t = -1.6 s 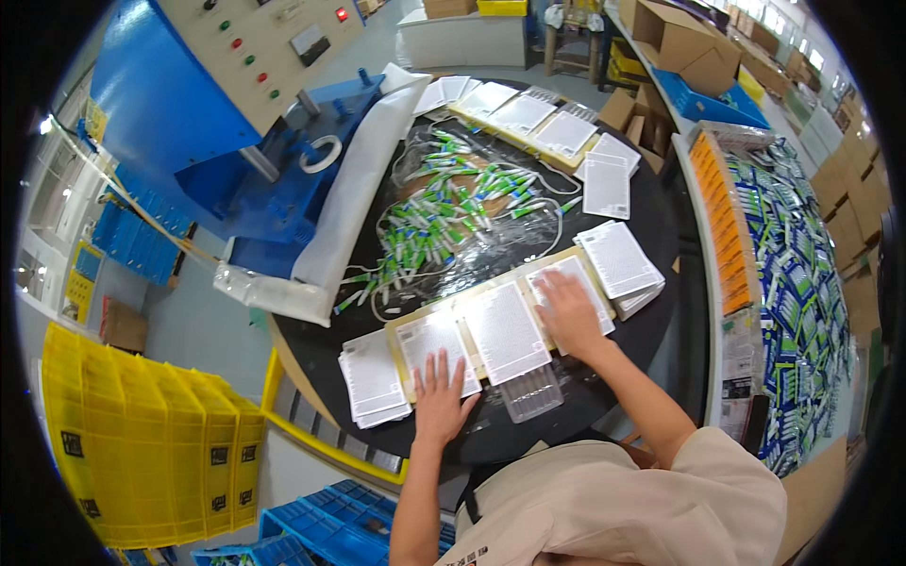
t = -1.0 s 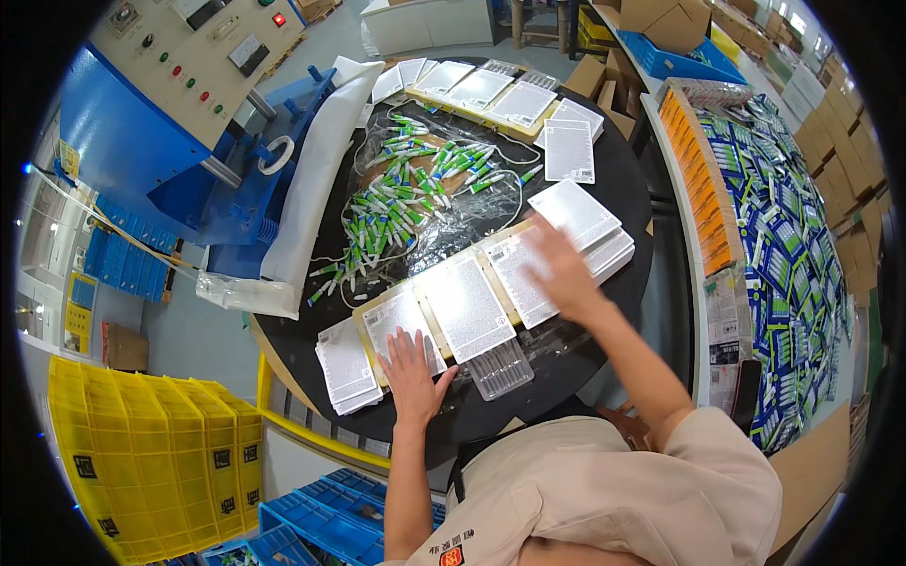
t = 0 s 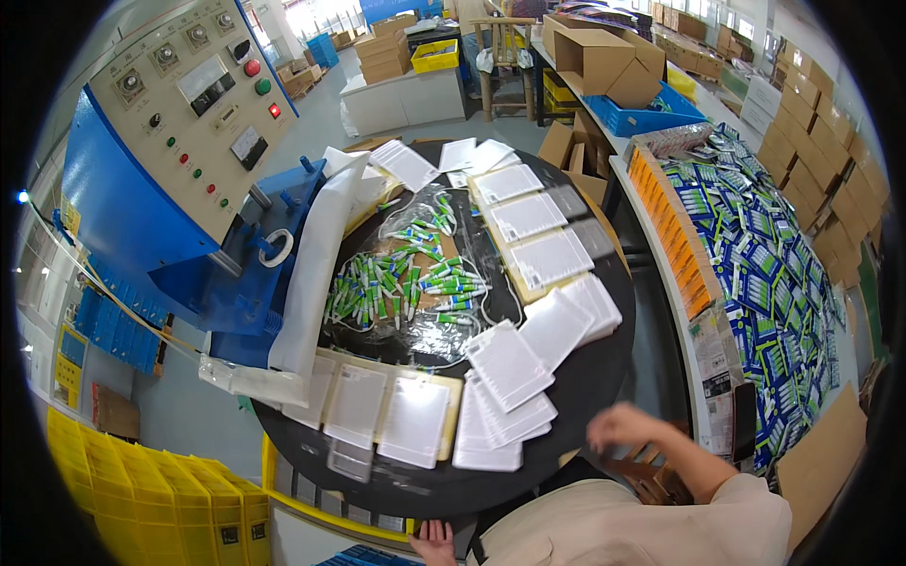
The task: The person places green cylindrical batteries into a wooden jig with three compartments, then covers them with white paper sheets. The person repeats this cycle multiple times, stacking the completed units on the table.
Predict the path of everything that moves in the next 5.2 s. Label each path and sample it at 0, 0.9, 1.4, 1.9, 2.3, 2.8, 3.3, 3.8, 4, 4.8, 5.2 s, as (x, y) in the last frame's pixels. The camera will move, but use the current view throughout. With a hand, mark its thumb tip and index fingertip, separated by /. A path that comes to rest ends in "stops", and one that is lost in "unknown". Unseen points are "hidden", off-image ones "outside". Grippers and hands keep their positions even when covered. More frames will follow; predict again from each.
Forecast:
white-backed blister pack: (552, 259) (425, 402) (466, 386) (513, 359) (644, 243) hidden hidden hidden hidden hidden hidden
white-backed blister pack: (528, 216) (528, 216) (476, 380) (512, 355) (633, 242) hidden hidden hidden hidden hidden hidden
white-backed blister pack: (507, 183) (507, 183) (507, 183) (523, 349) (637, 245) hidden hidden hidden hidden hidden hidden
clear plastic blister tray: hidden (451, 472) (451, 472) (449, 467) (448, 469) (407, 420) stops
clear plastic blister tray: hidden hidden (513, 443) (513, 443) (513, 443) (510, 437) (512, 436) (508, 440) (507, 440) (466, 389) (466, 386)
left hand: (404, 530)/(422, 520) (308, 476)/(322, 464) (427, 479)/(415, 477) (455, 495)/(448, 492) (448, 490)/(442, 488) (412, 447)/(410, 440) (423, 436)/(419, 430) (456, 445)/(439, 433) (515, 467)/(486, 458) (437, 434)/(424, 407) (434, 429)/(425, 407)
right hand: (597, 435)/(595, 437) (464, 432)/(447, 414) (489, 424)/(470, 400) (545, 396)/(527, 379) (683, 260)/(675, 260) (520, 470)/(508, 453) (524, 463)/(517, 457) (521, 463)/(514, 454) (520, 462)/(512, 454) (489, 406)/(482, 402) (483, 410)/(474, 403)

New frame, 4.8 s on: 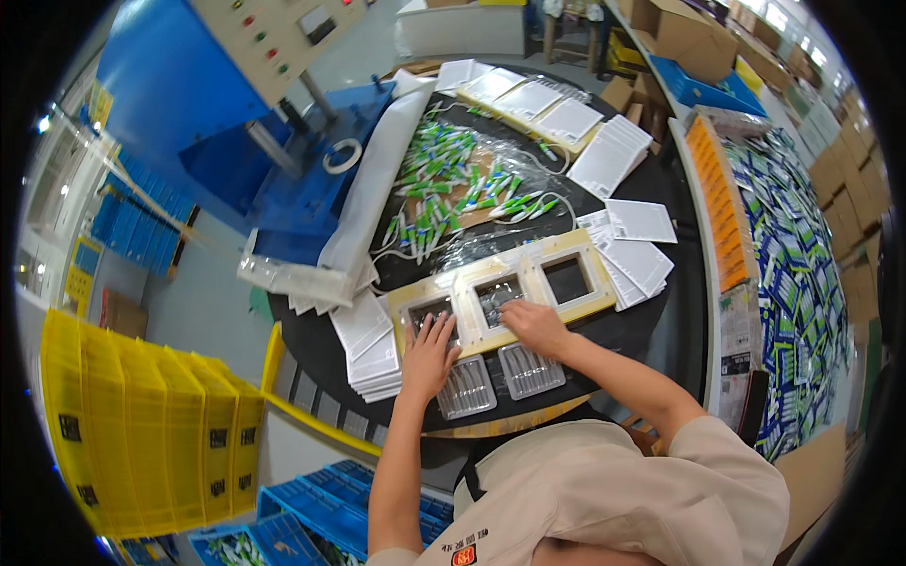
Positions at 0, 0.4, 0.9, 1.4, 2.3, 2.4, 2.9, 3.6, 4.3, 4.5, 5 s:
clear plastic blister tray: (531, 368) (531, 368) (520, 361) (517, 359) (533, 361) (575, 330) (564, 282) stops
green and white tube: hidden hidden hidden hidden hidden hidden hidden (411, 248) (412, 318) stops
green and white tube: hidden hidden hidden hidden hidden hidden hidden (453, 215) (417, 314) stops
green and white tube: hidden hidden hidden hidden hidden hidden hidden hidden (426, 238) (428, 242) (447, 260)
left hand: (457, 349)/(449, 317) (455, 343)/(451, 317) (458, 347)/(451, 319) (529, 395)/(517, 355) (536, 391)/(498, 348) (539, 391)/(496, 351) (534, 382)/(512, 348) (416, 252)/(411, 249) (437, 350)/(429, 336) (442, 350)/(428, 334) (410, 316)/(402, 304)
right hand: (516, 327)/(511, 321) (510, 330)/(502, 322) (532, 398)/(521, 372) (531, 389)/(534, 382) (548, 373)/(547, 369) (578, 328)/(574, 323) (576, 309)/(576, 299) (454, 230)/(466, 222) (445, 269)/(432, 261) (438, 250)/(426, 245) (452, 262)/(447, 252)

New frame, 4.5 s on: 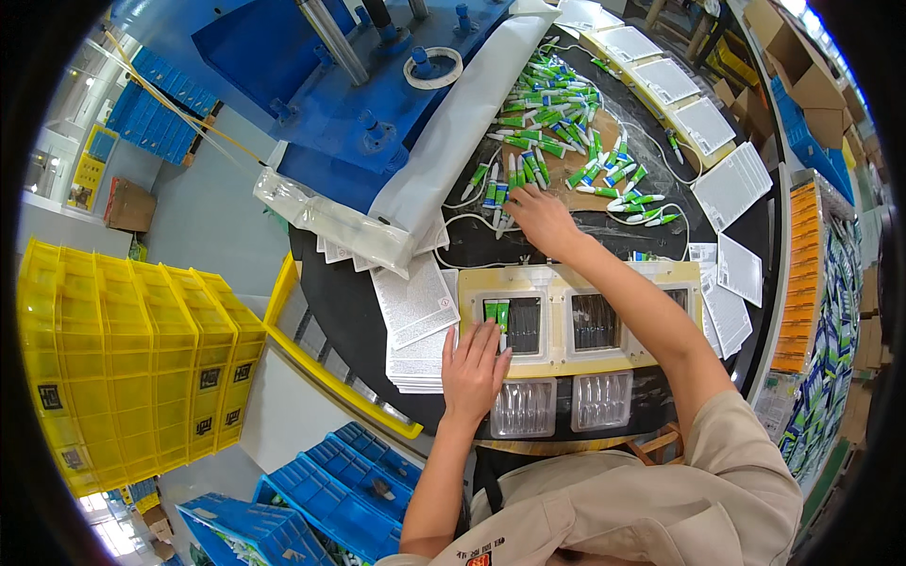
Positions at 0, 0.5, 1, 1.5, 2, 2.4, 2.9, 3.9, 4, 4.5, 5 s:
green and white tube: (518, 209) (551, 253) (530, 321) (514, 322) stops
green and white tube: hidden (494, 201) (494, 201) (498, 200) (486, 195) (513, 307) (524, 318) stops
green and white tube: hidden hidden hidden hidden (564, 221) (564, 323) (537, 314) (532, 319) stops
left hand: (506, 352)/(495, 329) (481, 305)/(473, 286) (498, 224)/(480, 222) (503, 226)/(484, 222) (492, 218)/(481, 214) (502, 324)/(491, 319) (526, 345)/(519, 333) (529, 364)/(521, 329) (526, 363)/(514, 327) (532, 366)/(520, 326) (487, 200)/(475, 192)
right hand: (524, 220)/(511, 209) (550, 251)/(545, 236) (544, 353)/(535, 336) (545, 246)/(542, 240) (572, 235)/(572, 221) (573, 345)/(568, 328) (549, 345)/(542, 325) (540, 332)/(532, 316) (543, 332)/(537, 315) (546, 327)/(544, 308) (537, 168)/(547, 175)

